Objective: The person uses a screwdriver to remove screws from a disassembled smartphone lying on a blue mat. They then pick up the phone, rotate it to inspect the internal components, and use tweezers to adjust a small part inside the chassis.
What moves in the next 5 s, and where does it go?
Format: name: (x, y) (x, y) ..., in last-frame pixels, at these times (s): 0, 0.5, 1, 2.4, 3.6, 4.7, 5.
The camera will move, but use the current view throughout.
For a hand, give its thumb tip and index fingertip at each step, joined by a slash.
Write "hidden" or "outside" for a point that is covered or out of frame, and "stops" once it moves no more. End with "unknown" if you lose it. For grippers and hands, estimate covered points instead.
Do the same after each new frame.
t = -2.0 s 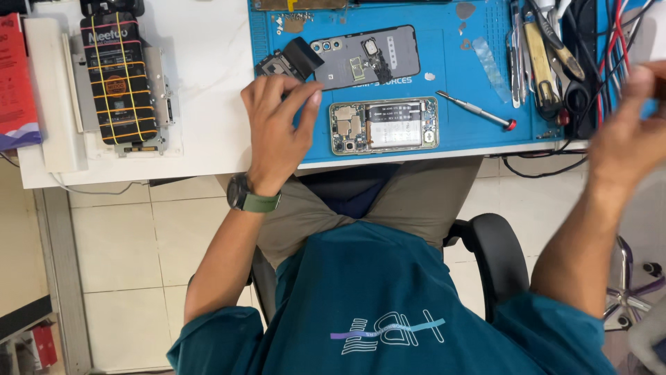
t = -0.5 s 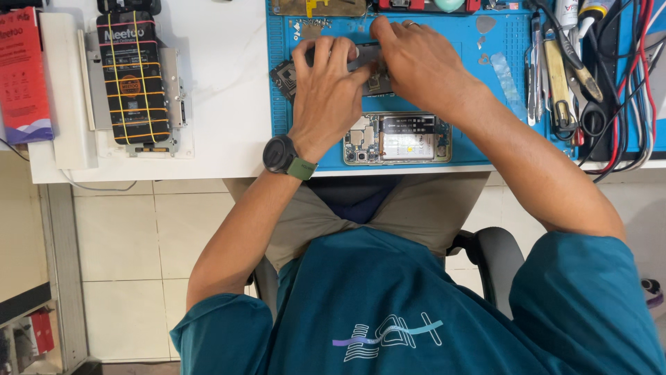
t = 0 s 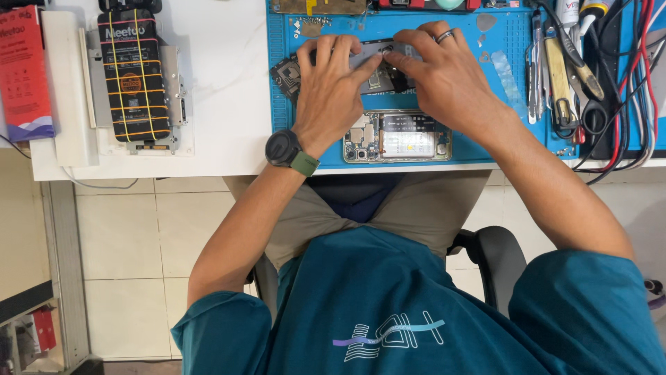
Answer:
opened smartphone chassis: (398, 136) (398, 136) (398, 136) (383, 154) stops
black curved tweezers: hidden hidden hidden hidden (438, 146) (437, 140) (418, 138)
phone motherboard with cameras: (361, 136) (361, 136) (361, 136) (384, 114) stops
left hand: (348, 74)/(379, 55) (354, 74)/(381, 55) (337, 77)/(381, 54) (357, 130)/(406, 115) (346, 108)/(405, 114) (346, 122)/(390, 121) (347, 121)/(390, 120)
right hand: (416, 62)/(387, 50) (425, 68)/(390, 57) (426, 114)/(420, 76) (531, 79)/(547, 63) (419, 138)/(424, 136) (407, 135)/(417, 112) (405, 134)/(411, 110)

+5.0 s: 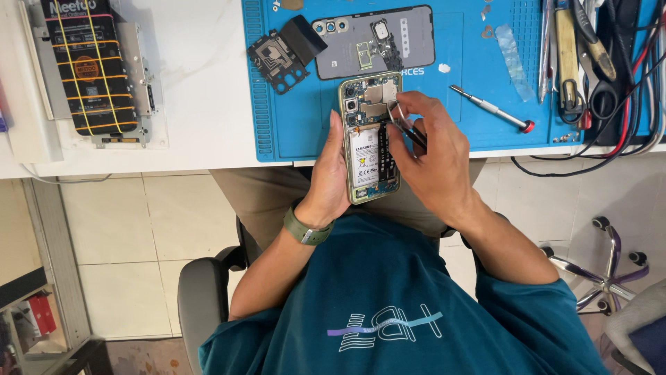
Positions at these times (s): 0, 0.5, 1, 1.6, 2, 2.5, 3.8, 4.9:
opened smartphone chassis: (370, 138) (369, 138) (370, 136) (370, 136) (370, 136) (369, 135) (368, 135) (378, 155)
black curved tweezers: (410, 128) (427, 129) (425, 141) (420, 137) (425, 135) (415, 131) (392, 135) (536, 109)
phone motherboard with cameras: (370, 98) (368, 99) (369, 97) (370, 97) (370, 96) (368, 96) (367, 95) (379, 117)
left hand: (332, 109)/(380, 104) (336, 99)/(395, 94) (337, 98)/(391, 95) (335, 101)/(393, 101) (334, 100)/(393, 98) (335, 101)/(392, 97) (333, 102)/(392, 103) (355, 138)/(391, 121)
right hand: (395, 123)/(401, 96) (416, 121)/(414, 105) (409, 134)/(414, 128) (403, 135)/(411, 126) (407, 129)/(412, 126) (409, 126)/(412, 124) (396, 136)/(400, 127) (382, 149)/(394, 117)

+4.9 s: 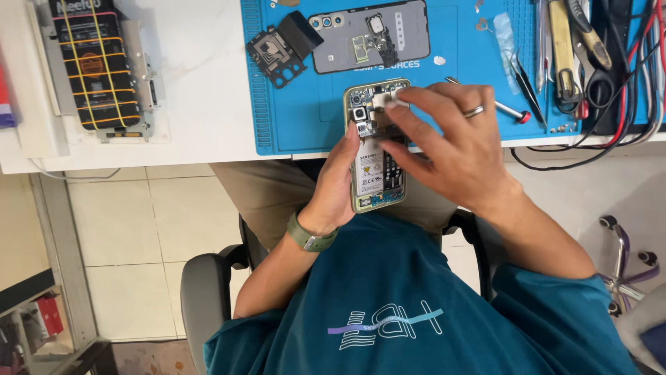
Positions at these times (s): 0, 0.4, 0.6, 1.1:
opened smartphone chassis: (376, 147) (372, 154) (371, 158) (368, 159)
phone motherboard with cameras: (376, 107) (367, 114) (365, 117) (359, 120)
left hand: (352, 129)/(388, 113) (336, 128)/(384, 114) (332, 127)/(383, 116) (327, 142)/(375, 117)
right hand: (379, 139)/(389, 106) (378, 132)/(375, 125) (378, 138)/(376, 132) (376, 139)/(374, 141)

